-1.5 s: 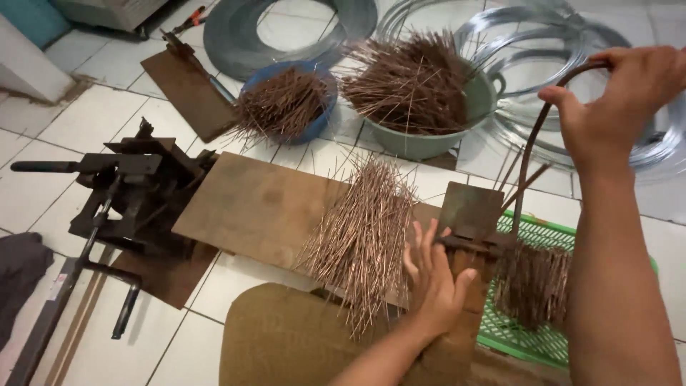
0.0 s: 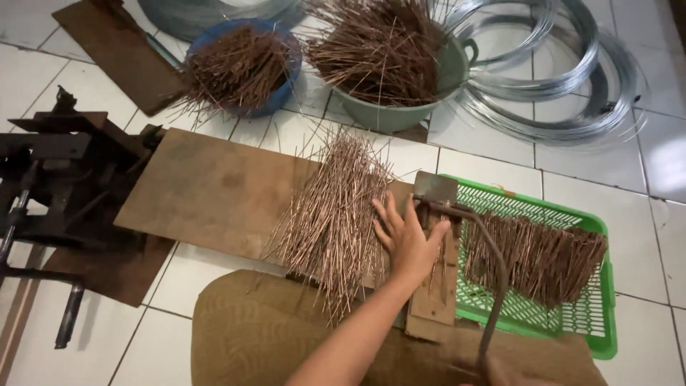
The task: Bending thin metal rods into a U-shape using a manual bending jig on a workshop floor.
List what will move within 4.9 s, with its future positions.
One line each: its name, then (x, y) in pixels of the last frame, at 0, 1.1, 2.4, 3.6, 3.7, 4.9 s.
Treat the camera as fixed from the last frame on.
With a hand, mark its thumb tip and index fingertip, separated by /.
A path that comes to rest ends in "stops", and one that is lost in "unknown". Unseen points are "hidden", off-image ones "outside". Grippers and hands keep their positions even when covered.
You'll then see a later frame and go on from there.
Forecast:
bent metal lever of the bending jig: (502, 277) (444, 147) stops
small bundle of thin copper rods: (437, 252) (445, 242) (454, 218) (420, 164) (440, 159) (514, 265)
left hand: (448, 221)/(408, 194) (454, 222)/(450, 192) (451, 219)/(419, 190) (449, 218)/(417, 188) (454, 222)/(415, 188) (432, 225)/(408, 186)
right hand: outside/(496, 373) (489, 197)/(488, 225) (479, 249)/(470, 248) (430, 190)/(423, 189) (439, 188)/(430, 186) (509, 258)/(520, 263)

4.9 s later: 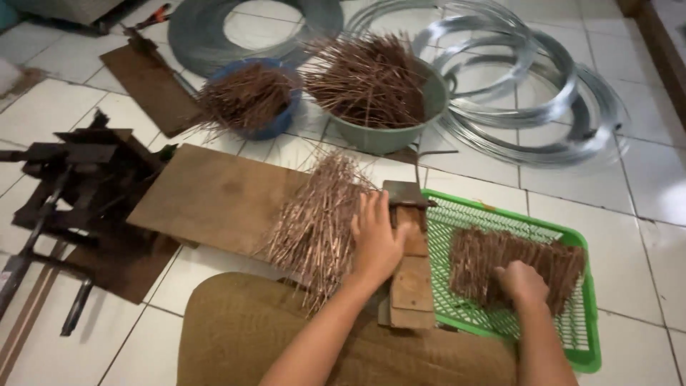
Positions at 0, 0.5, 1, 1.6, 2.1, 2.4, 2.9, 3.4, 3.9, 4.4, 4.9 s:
small bundle of thin copper rods: (502, 281) (487, 274) (480, 272) (475, 271) hidden hidden hidden hidden hidden hidden hidden
small bundle of thin copper rods: hidden hidden hidden (323, 200) (303, 138) (402, 193) (386, 207) (413, 203) (410, 212) (419, 226) (413, 243)
left hand: (407, 228)/(386, 193) (330, 209)/(330, 209) (327, 205)/(319, 195) (336, 205)/(331, 203) (323, 148)/(331, 145) (406, 176)/(414, 178) (387, 191)/(390, 186) (426, 214)/(434, 195) (423, 216)/(434, 209) (419, 224)/(430, 206) (413, 230)/(422, 213)
right hand: (496, 273)/(508, 279) (484, 269)/(490, 273) (478, 271)/(480, 272) (474, 270)/(473, 267) (437, 253)/(430, 244) (461, 245)/(453, 238) (419, 257)/(406, 248) (423, 256)/(415, 255) (420, 270)/(411, 261) (434, 279)/(420, 270) (444, 284)/(429, 276)

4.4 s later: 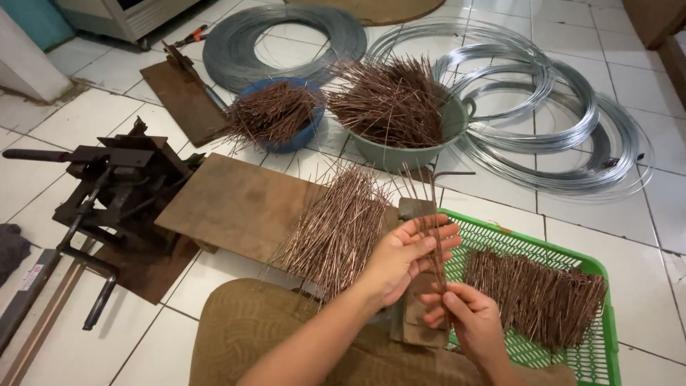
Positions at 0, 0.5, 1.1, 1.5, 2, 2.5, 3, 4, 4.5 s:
small bundle of thin copper rods: (434, 241) (427, 258) (436, 270) (456, 276) (482, 280) (469, 213) (462, 149) (426, 205) (424, 213)
left hand: (435, 238)/(445, 221) (429, 243)/(438, 227) (438, 250)/(449, 238) (467, 295)/(482, 290) (472, 312)/(499, 281) (471, 225)/(475, 218) (464, 161)/(469, 159) (434, 193)/(431, 195) (430, 201)/(426, 204)
right hand: (446, 295)/(433, 285) (457, 301)/(442, 292) (459, 292)/(428, 298) (457, 319)/(438, 327) (451, 338)/(445, 339) (446, 242)/(443, 243) (433, 201)/(437, 199) (438, 173)/(433, 177) (420, 185)/(423, 182)

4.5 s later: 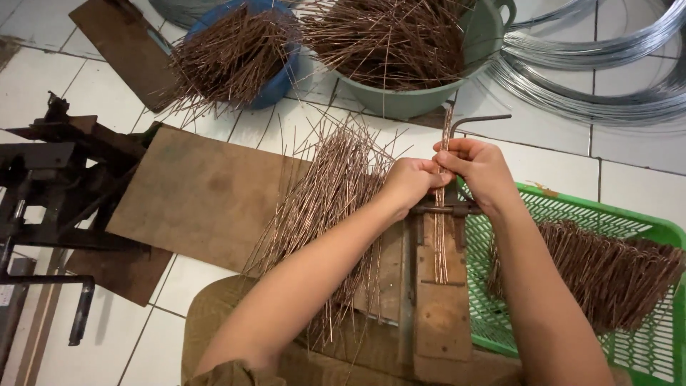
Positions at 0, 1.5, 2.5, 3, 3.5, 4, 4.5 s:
bent metal lever of the bending jig: (456, 127) (462, 135) (552, 300) (560, 220) (569, 141) (485, 150) (469, 140)
small bundle of thin copper rods: (442, 193) (447, 205) (450, 275) (445, 279) (448, 277) (447, 276) (458, 262)
left hand: (449, 175)/(445, 181) (452, 252)/(411, 209) (440, 238)/(422, 210) (452, 241)/(427, 216) (453, 248)/(423, 213) (453, 247)/(404, 207) (473, 252)/(432, 224)
right hand: (435, 155)/(439, 147) (457, 141)/(477, 121) outside unknown

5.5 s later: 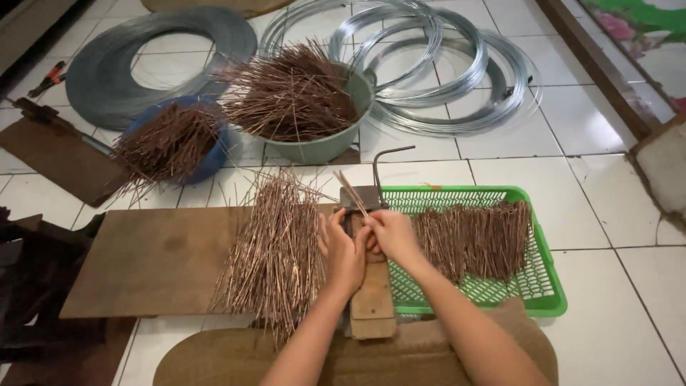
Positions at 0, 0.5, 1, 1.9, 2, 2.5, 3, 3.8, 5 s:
small bundle of thin copper rods: (356, 200) (466, 244) (418, 247) hidden hidden hidden hidden hidden hidden
small bundle of thin copper rods: hidden hidden hidden hidden hidden (250, 243) (238, 234) (192, 238) (311, 228)
left hand: (367, 226)/(343, 210) (395, 256)/(354, 205) (379, 257)/(350, 213) (262, 245)/(248, 238) (264, 252)/(248, 251) (256, 250)/(253, 251) (245, 243)/(245, 243) (194, 237)/(196, 246) (326, 243)/(326, 226)
right hand: (364, 219)/(361, 222) (455, 246)/(459, 251) (406, 229)/(411, 234) (376, 232)/(384, 224) (372, 234)/(379, 225) (369, 241)/(374, 229) (367, 249)/(373, 236) (372, 257)/(374, 242) (380, 236)/(372, 230)

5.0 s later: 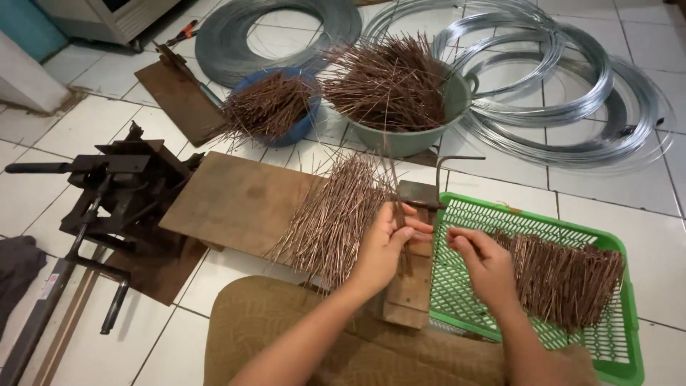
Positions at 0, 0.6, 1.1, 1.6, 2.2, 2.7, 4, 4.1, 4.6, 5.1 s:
small bundle of thin copper rods: (398, 209) (402, 219) (399, 234) (424, 258) (454, 196) (457, 131) (428, 189) (427, 192) stops
left hand: (409, 228)/(413, 211) (416, 231)/(422, 209) (408, 229)/(413, 215) (432, 250)/(443, 242) (449, 213)/(454, 201) (457, 144)/(467, 136) (437, 187)/(438, 185) (436, 190)/(436, 188) (438, 195)/(433, 195) (433, 192)/(413, 168)
right hand: (458, 238)/(450, 230) (421, 276)/(408, 266) (427, 285)/(411, 270) (442, 290)/(421, 294) (431, 236)/(429, 228) (430, 185)/(435, 182) (431, 164)/(431, 160) (428, 168)/(428, 163) stops

